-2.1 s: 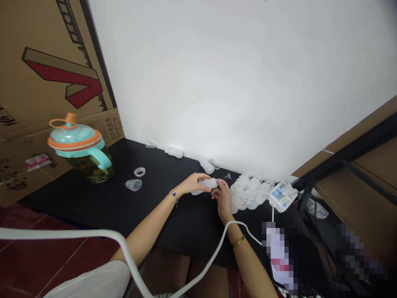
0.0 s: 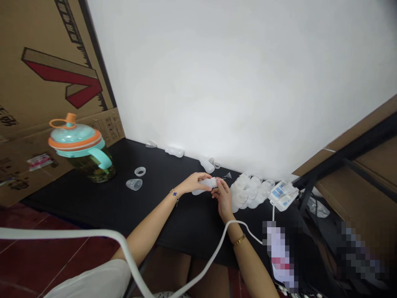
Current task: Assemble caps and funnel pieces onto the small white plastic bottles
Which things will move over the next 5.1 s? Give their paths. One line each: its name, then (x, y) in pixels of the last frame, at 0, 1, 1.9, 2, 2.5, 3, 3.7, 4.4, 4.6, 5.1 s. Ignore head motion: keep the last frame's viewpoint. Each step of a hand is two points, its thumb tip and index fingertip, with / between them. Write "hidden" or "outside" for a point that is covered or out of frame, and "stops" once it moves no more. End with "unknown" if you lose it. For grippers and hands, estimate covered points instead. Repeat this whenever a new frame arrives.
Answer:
left hand: (212, 190)/(213, 179) (212, 196)/(214, 179) (210, 191)/(211, 176) (212, 190)/(212, 175) (209, 171)/(210, 166) (209, 174)/(209, 165) (164, 165)/(148, 164) (168, 167)/(154, 163) (172, 172)/(164, 163) (173, 169)/(157, 164)
right hand: (218, 180)/(216, 179) (217, 182)/(218, 186) (217, 181)/(218, 178) (220, 181)/(220, 177) (211, 184)/(206, 183) (209, 184)/(206, 185) stops

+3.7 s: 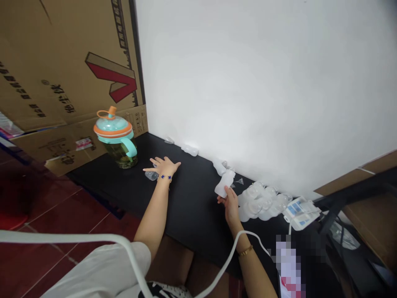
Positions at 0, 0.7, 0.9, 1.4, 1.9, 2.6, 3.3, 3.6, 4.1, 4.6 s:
clear dome cap: (151, 175) (151, 175) (151, 175) (151, 175) (161, 180) (174, 187) (218, 165) stops
left hand: (179, 162)/(165, 158) (183, 164)/(170, 158) (186, 169)/(179, 159) (187, 167)/(173, 160) (172, 184)/(176, 167) (169, 197)/(176, 184) (214, 162)/(215, 163) (211, 162)/(216, 166) (210, 163)/(214, 164) (215, 167)/(215, 165)

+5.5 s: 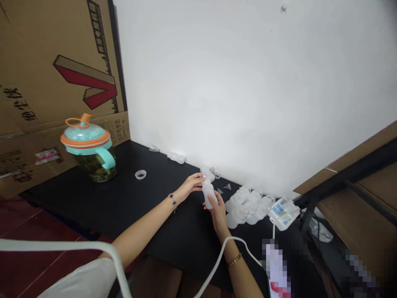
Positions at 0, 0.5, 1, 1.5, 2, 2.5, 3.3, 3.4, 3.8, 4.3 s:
small white plastic bottle: (208, 195) (209, 195) (209, 195) (209, 197) (210, 201) (210, 203) stops
clear dome cap: (204, 177) (205, 179) (206, 179) (208, 178) (210, 182) (210, 185) stops
left hand: (206, 178)/(207, 178) (207, 178)/(206, 180) (208, 179)/(208, 180) (210, 183)/(209, 173) (206, 195)/(212, 177) stops

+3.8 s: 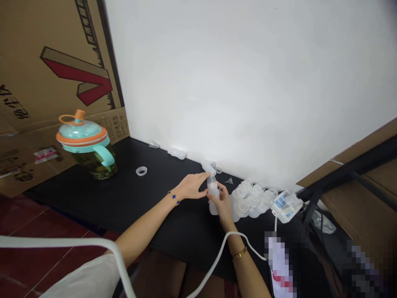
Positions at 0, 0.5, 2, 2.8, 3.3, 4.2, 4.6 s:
small white plastic bottle: (213, 198) (214, 198) (212, 189) (208, 184) (191, 165) (187, 165) (187, 165)
clear dome cap: (212, 180) (213, 181) (212, 173) (211, 171) (193, 159) (188, 157) (188, 157)
white screw collar ring: (141, 171) (141, 171) (141, 171) (141, 171) (141, 171) (141, 171) (151, 163)
left hand: (206, 189)/(214, 175) (206, 188)/(213, 176) (206, 181)/(212, 168) (212, 186)/(207, 166) (194, 169)/(191, 159) (160, 160)/(156, 156) (153, 169)/(153, 166)

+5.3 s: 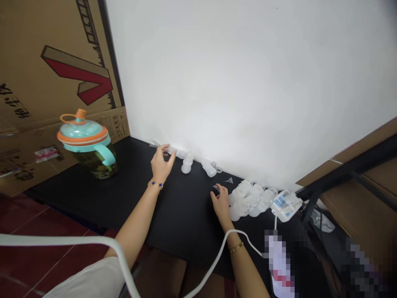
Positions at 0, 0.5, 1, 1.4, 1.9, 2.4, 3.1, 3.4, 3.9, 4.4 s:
white screw collar ring: (168, 151) (198, 169) (201, 173) (201, 176) (204, 178) (208, 176) (214, 181) (215, 186) (212, 180) (214, 182)
left hand: (174, 152)/(168, 145) (202, 171)/(199, 169) (204, 175)/(202, 176) (207, 178)/(202, 180) (208, 180)/(204, 183) (209, 181)/(210, 178) (212, 186)/(210, 185) (214, 190)/(214, 181) (210, 185)/(214, 176) (212, 186)/(216, 176)
right hand: (213, 191)/(216, 184) (214, 194)/(213, 189) (214, 192)/(213, 188) (213, 193)/(213, 189) (212, 188)/(213, 190) (215, 187)/(214, 191) (221, 185)/(216, 191) (221, 186)/(215, 192) (220, 186)/(216, 191) (218, 186)/(215, 187)

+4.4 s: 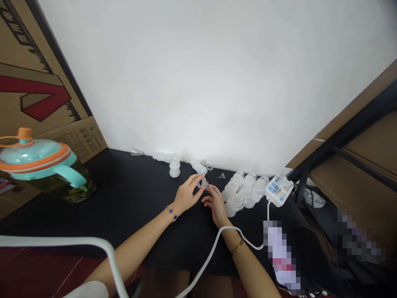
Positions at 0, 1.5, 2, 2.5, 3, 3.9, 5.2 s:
left hand: (202, 187)/(205, 176) (205, 189)/(207, 179) (203, 190)/(209, 182) (202, 190)/(208, 183) (203, 190)/(208, 182) (206, 189)/(204, 182) (205, 187)/(203, 186)

